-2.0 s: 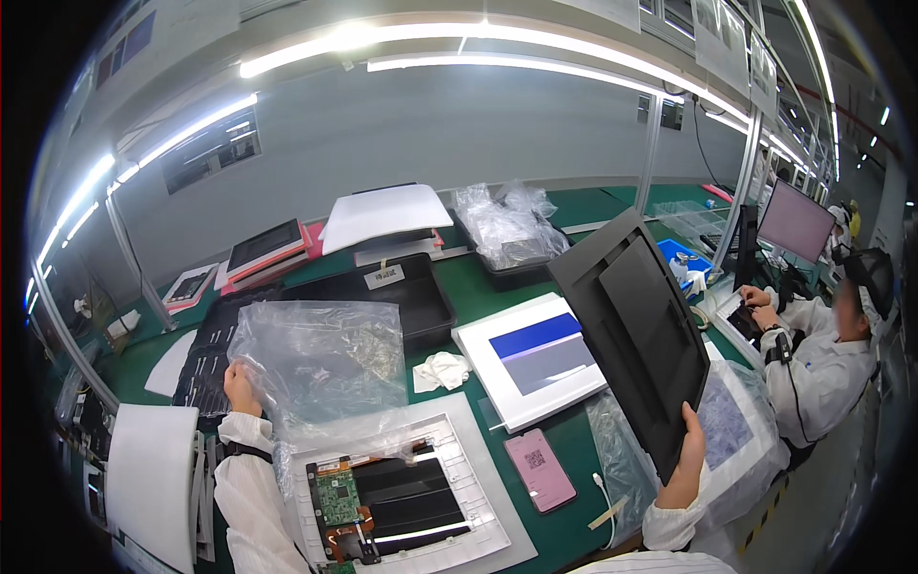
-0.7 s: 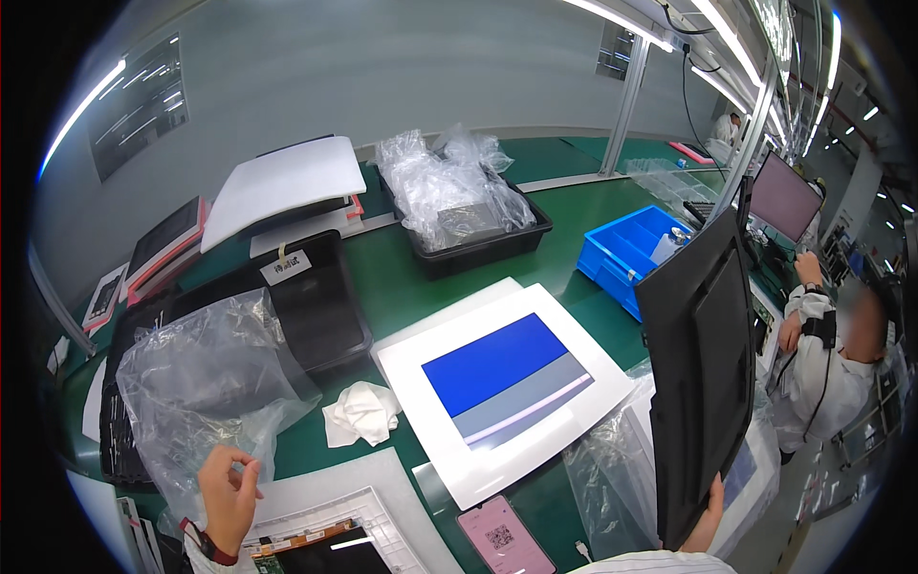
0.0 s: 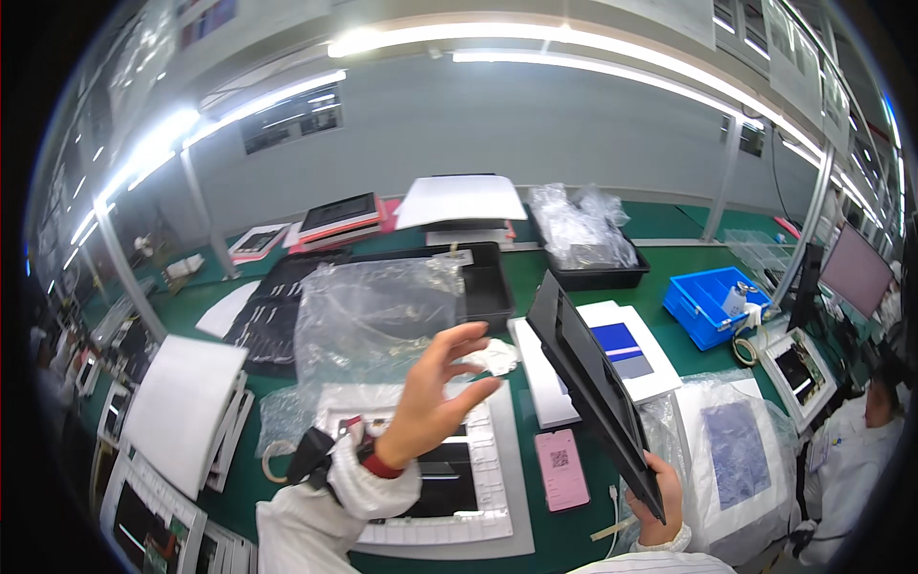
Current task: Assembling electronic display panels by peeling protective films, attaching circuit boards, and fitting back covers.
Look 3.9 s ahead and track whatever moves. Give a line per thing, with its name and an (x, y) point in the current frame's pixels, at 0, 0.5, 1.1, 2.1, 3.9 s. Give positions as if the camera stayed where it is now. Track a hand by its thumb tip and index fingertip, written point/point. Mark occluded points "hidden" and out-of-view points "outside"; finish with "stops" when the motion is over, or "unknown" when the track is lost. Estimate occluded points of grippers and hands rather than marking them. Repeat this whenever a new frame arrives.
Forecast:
black plastic back cover: (595, 385) (554, 435) (416, 492) (407, 472) (386, 466)
left hand: (497, 385)/(483, 329) (452, 388)/(440, 369) (321, 537)/(332, 542) (326, 530)/(342, 536) (325, 514)/(338, 529)
right hand: (650, 450)/(633, 450) (610, 482)/(595, 482) (539, 471)/(531, 476) (507, 453)/(502, 453) (331, 508)/(320, 513)

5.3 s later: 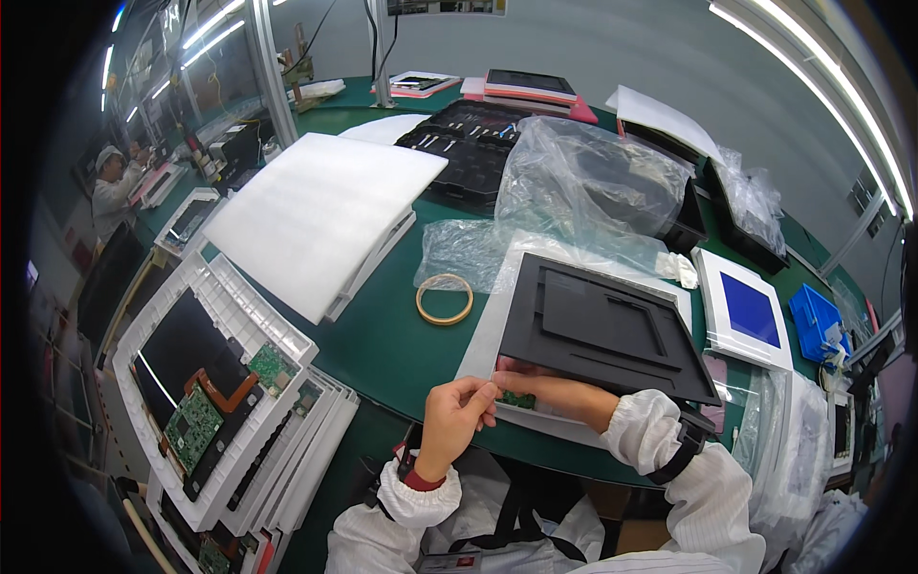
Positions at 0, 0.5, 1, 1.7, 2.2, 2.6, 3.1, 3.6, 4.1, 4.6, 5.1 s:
left hand: (494, 384)/(499, 394) (500, 407)/(497, 394) (498, 405)/(494, 397) (496, 403)/(494, 395) (496, 399)/(495, 394) (494, 397)/(495, 393) (495, 398)/(496, 392) (493, 399)/(494, 394) (489, 395)/(489, 390) (485, 393)/(487, 388) (500, 394)/(501, 389)
right hand: (498, 377)/(499, 378) (516, 360)/(521, 358) (517, 359)/(522, 361) (500, 360)/(519, 356) (500, 357)/(517, 356) (504, 357)/(517, 355) (502, 358)/(517, 354) (503, 348)/(518, 342) (492, 341)/(506, 337) (491, 344)/(503, 341) (512, 346)/(521, 344)

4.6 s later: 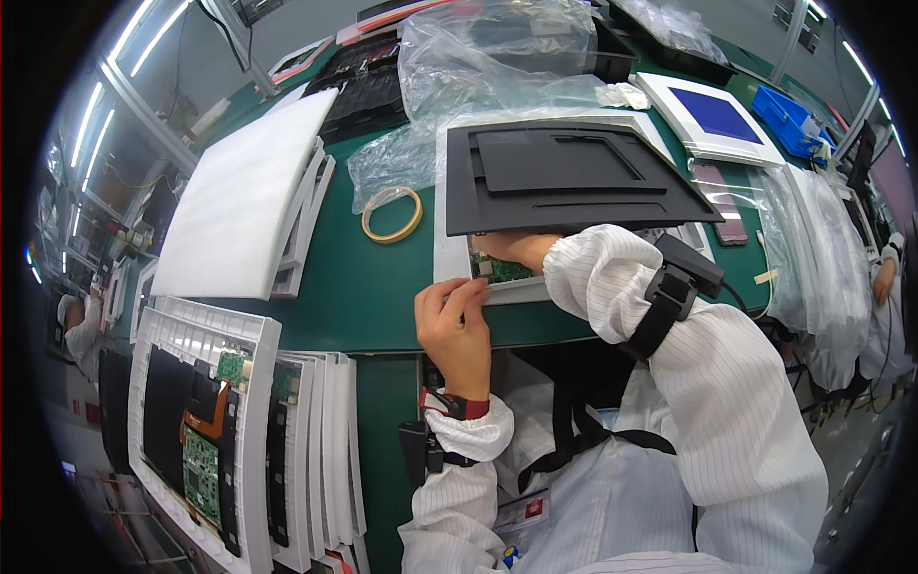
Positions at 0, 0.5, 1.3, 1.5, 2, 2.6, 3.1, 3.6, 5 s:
black plastic back cover: (571, 175) (585, 168) (578, 169) (572, 169) (578, 174) (577, 171) (575, 171) (553, 180) (568, 177)
left hand: (481, 290)/(480, 282) (497, 283)/(495, 276) (491, 291)/(488, 284) (490, 290)/(486, 283) (490, 289)/(487, 282) (487, 290)/(485, 282) (490, 291)/(489, 282) (470, 304)/(469, 298) (505, 326)/(509, 303)
right hand: (467, 238)/(479, 230) (490, 230)/(499, 226) (499, 232)/(503, 223) (496, 233)/(500, 224) (500, 229)/(504, 220) (545, 243)/(547, 232) (570, 252)/(571, 239) (594, 303)/(605, 303) (514, 261)/(510, 251)

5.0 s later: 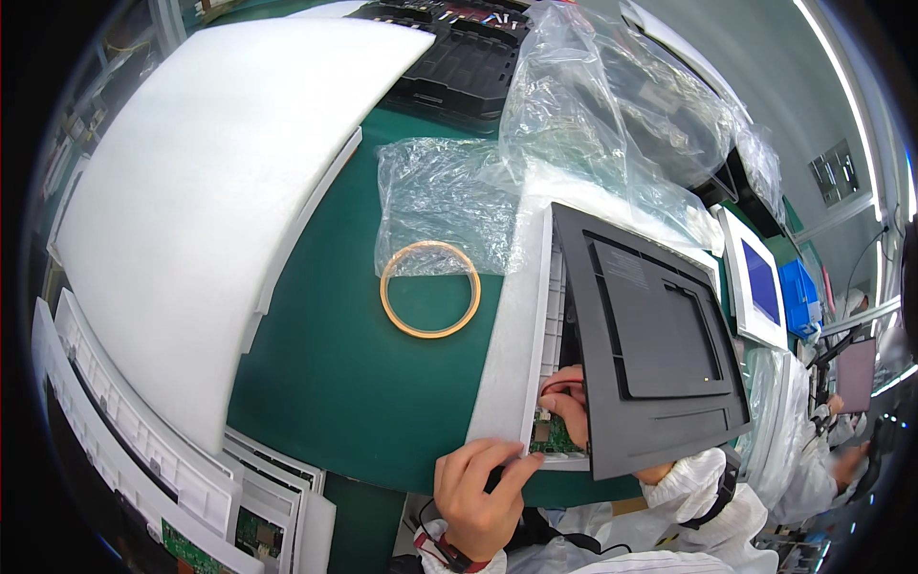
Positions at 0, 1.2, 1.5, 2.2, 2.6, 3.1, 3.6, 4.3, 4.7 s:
black plastic back cover: (653, 342) (644, 315) (636, 313) (641, 316) (662, 330) (716, 377) (698, 369) (712, 377) (704, 372)
left hand: (516, 471)/(535, 457) (533, 482)/(534, 468) (528, 481)/(534, 468) (519, 474)/(544, 460) (514, 476)/(537, 461) (549, 437)/(558, 426) (515, 415)/(519, 414) (504, 412)/(493, 391) (535, 378)/(525, 341)
right hand: (553, 408)/(546, 386) (548, 415)/(547, 407) (543, 423)/(542, 414) (552, 411)/(553, 403) (549, 415)/(553, 403) (530, 433)/(517, 425) (681, 446)/(693, 426) (695, 401)/(705, 379) (688, 395)/(704, 374)

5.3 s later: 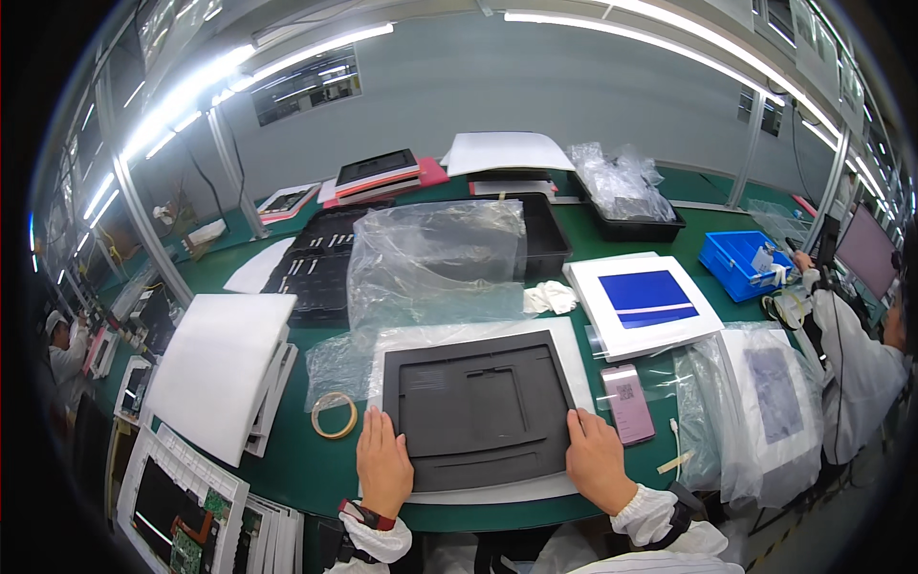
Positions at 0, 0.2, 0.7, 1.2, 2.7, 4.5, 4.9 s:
black plastic back cover: (478, 410) (479, 406) (497, 407) (548, 392) (435, 300) (419, 302) (419, 302)
white-framed panel with blue screen: (647, 297) (647, 297) (647, 297) (647, 297) (647, 297) (645, 293) (631, 279)
clear protective film: (641, 370) (641, 370) (641, 370) (641, 370) (653, 371) (655, 321) (635, 318)
left hand: (403, 439)/(385, 415) (397, 435)/(386, 409) (392, 435)/(386, 412) (549, 341)/(535, 306) (338, 333)/(353, 347) (608, 322)/(595, 316) (565, 334)/(554, 316)
right hand: (578, 443)/(577, 410) (571, 441)/(572, 408) (569, 448)/(578, 411) (683, 342)/(698, 331) (612, 360)/(619, 351) (690, 336)/(684, 342) (716, 342)/(711, 343)

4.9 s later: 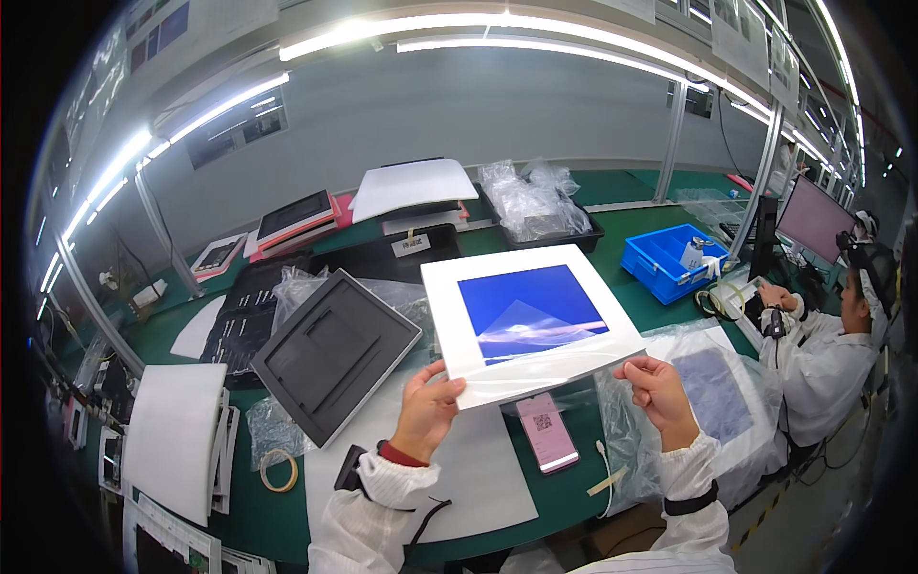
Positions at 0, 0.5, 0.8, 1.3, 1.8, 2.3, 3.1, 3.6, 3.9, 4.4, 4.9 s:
white-framed panel with blue screen: (532, 311) (415, 489) (407, 489) (409, 502) stops
clear protective film: (538, 352) (439, 518) (418, 516) (450, 475) (387, 486) (451, 553) (433, 562) (432, 533) (429, 520) (428, 512) (426, 500)
left hand: (462, 380)/(455, 360) (345, 554)/(336, 524) (338, 546)/(338, 523) outside (321, 519)/(300, 514) outside/(300, 534) (346, 563)/(339, 559) (343, 517)/(338, 513) (341, 508)/(337, 505) (344, 507)/(336, 494) (410, 534)/(397, 492)
right hand: (630, 363)/(626, 364) (506, 548)/(490, 535) (476, 535)/(462, 525) (454, 451)/(453, 444) (437, 470)/(434, 467) (502, 567)/(493, 564) (485, 528)/(478, 515) (472, 476)/(474, 471) (469, 468)/(471, 464) (467, 468)/(467, 453) (429, 528)/(413, 482)

